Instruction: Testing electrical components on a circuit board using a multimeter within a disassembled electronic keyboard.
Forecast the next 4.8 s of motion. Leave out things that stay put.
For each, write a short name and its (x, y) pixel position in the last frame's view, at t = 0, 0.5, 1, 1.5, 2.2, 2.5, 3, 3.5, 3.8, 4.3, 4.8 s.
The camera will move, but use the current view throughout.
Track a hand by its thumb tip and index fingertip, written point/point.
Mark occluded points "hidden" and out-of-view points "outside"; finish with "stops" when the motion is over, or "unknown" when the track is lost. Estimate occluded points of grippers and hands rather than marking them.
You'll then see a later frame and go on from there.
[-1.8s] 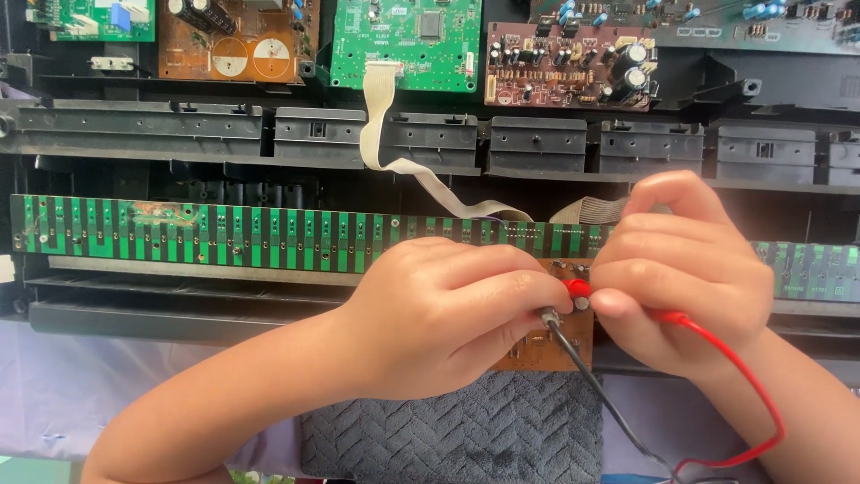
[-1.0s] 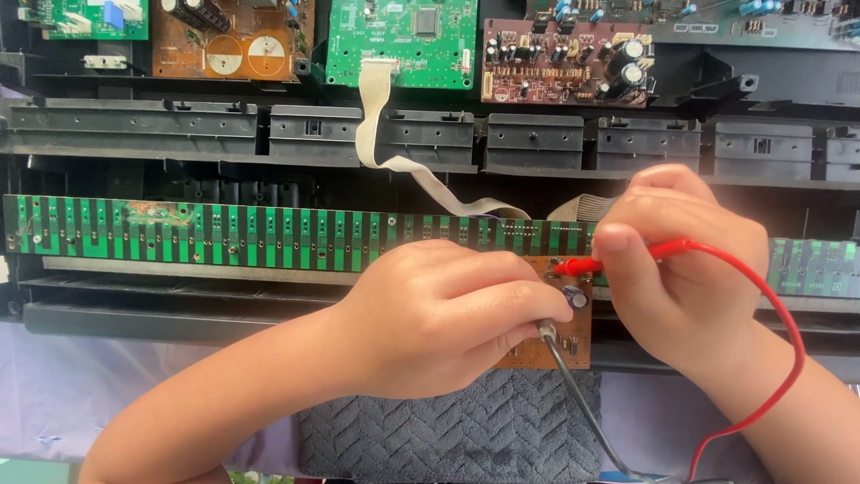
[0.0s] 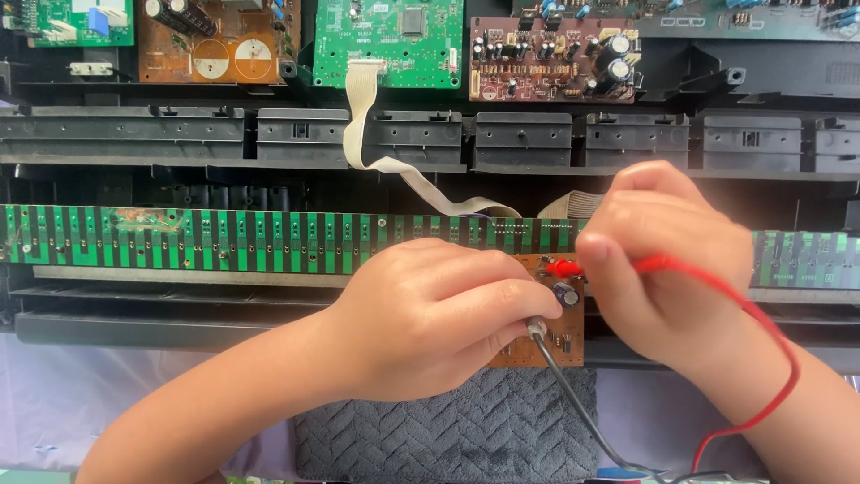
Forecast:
red multimeter probe: (607, 266) (600, 297) (596, 307) (605, 265) (604, 288) (601, 298) (629, 284) (624, 267) (626, 259) (629, 230) (625, 216)
black multimeter probe: (533, 325) (536, 326) (535, 327) (539, 325) (539, 324) (538, 325) (539, 326) (520, 313) (515, 310) (512, 314) (510, 319)
left hand: (525, 310)/(545, 308) (531, 310)/(547, 307) (535, 309)/(543, 310) (527, 305)/(547, 308) (529, 303)/(547, 310) (531, 305)/(542, 306) (527, 303)/(545, 306) (510, 285)/(536, 297) (498, 287)/(533, 299) (492, 297)/(524, 303) (492, 299)/(520, 308)
right hand: (594, 232)/(597, 278) (573, 297)/(584, 295) (564, 311)/(577, 295) (594, 229)/(601, 283) (573, 261)/(594, 293) (566, 274)/(598, 297) (620, 238)/(635, 296) (620, 217)/(633, 287) (632, 207)/(621, 273) (638, 168)/(623, 220) (619, 166)/(656, 165)

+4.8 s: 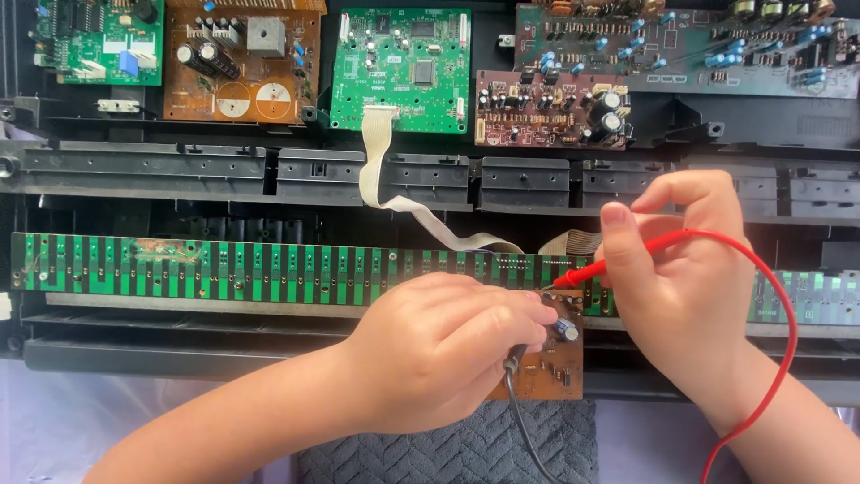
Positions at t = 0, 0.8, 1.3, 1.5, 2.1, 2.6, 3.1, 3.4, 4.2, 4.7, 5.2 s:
red multimeter probe: (619, 258) (628, 256) (625, 249) (626, 245) (617, 241) (617, 243) (613, 237) (609, 240) (622, 250) (606, 291) (607, 304)
right hand: (613, 213)/(646, 212) (628, 204)/(660, 203) (622, 195)/(652, 194) (617, 194)/(644, 191) (603, 206)/(600, 246) (606, 209)/(613, 279) (579, 221)/(638, 187) (589, 221)/(627, 195) (602, 232)/(628, 194) (579, 278)/(587, 248) (575, 291)/(588, 267)

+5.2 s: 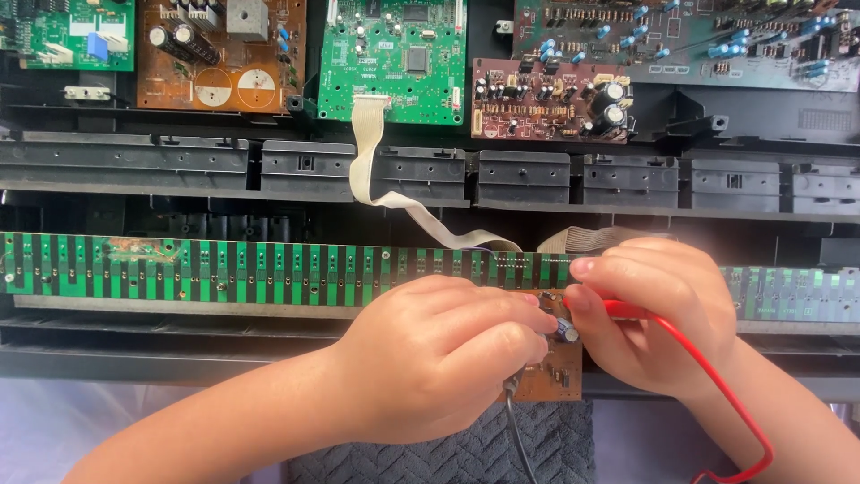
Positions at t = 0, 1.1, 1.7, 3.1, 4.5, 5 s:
red multimeter probe: (611, 308) (629, 310) (635, 272) (637, 318) (639, 269) (639, 271)
right hand: (577, 294)/(591, 269) (600, 273)/(612, 278) (619, 234)/(629, 224) (612, 284)/(616, 283) (630, 234)/(639, 209) (627, 231)/(628, 220)

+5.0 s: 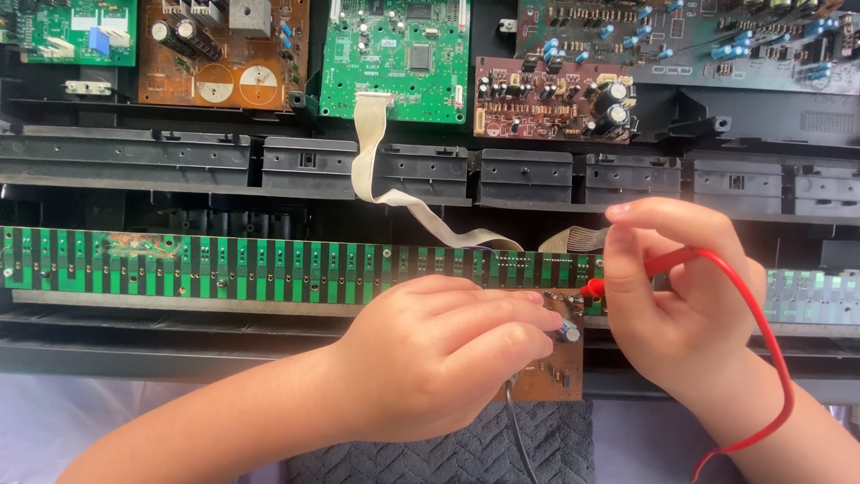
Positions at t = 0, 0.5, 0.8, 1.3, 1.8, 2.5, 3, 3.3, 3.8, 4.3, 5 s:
red multimeter probe: (641, 270) (635, 286) (627, 279) (620, 306) (621, 320) (625, 320) (637, 318) (631, 325) stops
right hand: (630, 230)/(631, 218) (613, 248)/(627, 237) (609, 242)/(615, 228) (593, 276)/(601, 269) (592, 296)/(591, 282) (593, 291)/(597, 279) (614, 302)/(613, 274) (610, 313)/(603, 281) (615, 321)/(602, 282) (619, 313)/(605, 280) (614, 311)/(601, 284)

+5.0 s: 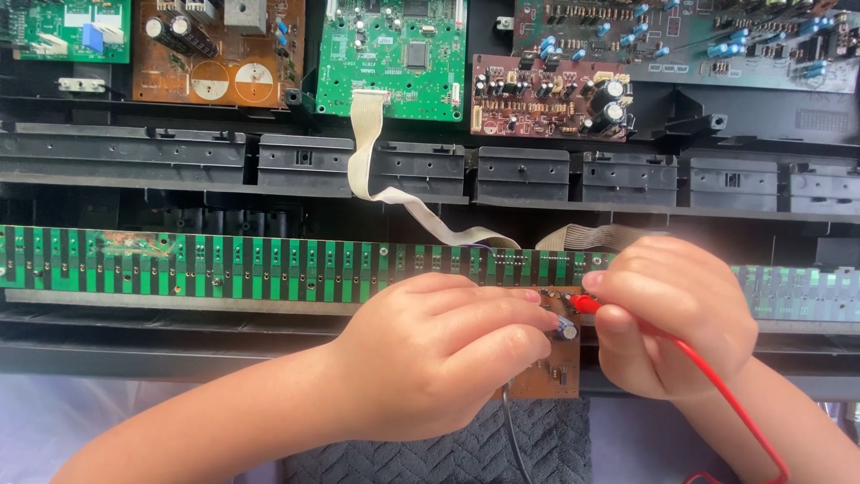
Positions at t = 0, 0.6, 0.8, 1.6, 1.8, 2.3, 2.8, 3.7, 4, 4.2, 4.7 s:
red multimeter probe: (629, 320) (632, 303) (627, 287) (632, 285) (621, 295) (627, 320) (613, 325) (630, 286) (630, 296) stops
right hand: (612, 308)/(598, 281) (619, 290)/(612, 260) (618, 267)/(611, 234) (624, 279)/(623, 221) (606, 293)/(590, 234) (613, 318)/(609, 307) (595, 334)/(595, 316) (624, 267)/(623, 299) (625, 279)/(617, 302) (620, 276)/(615, 303) (628, 278)/(620, 303)

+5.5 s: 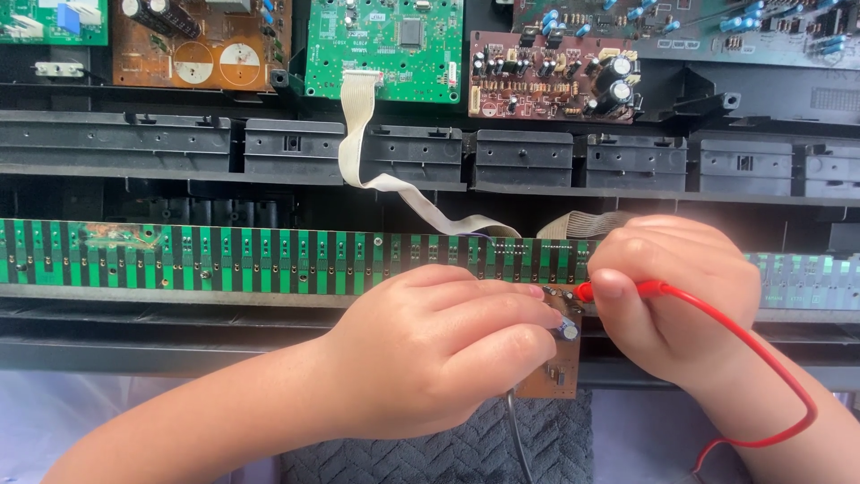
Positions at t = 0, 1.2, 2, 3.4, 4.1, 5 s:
red multimeter probe: (622, 289) (628, 304) (623, 297) (654, 280) (664, 272) (620, 273)
right hand: (610, 271)/(615, 301) (620, 287)/(620, 308) (609, 277)/(617, 306) (665, 244)/(646, 292) (681, 236)/(647, 269) (622, 244)/(607, 284)

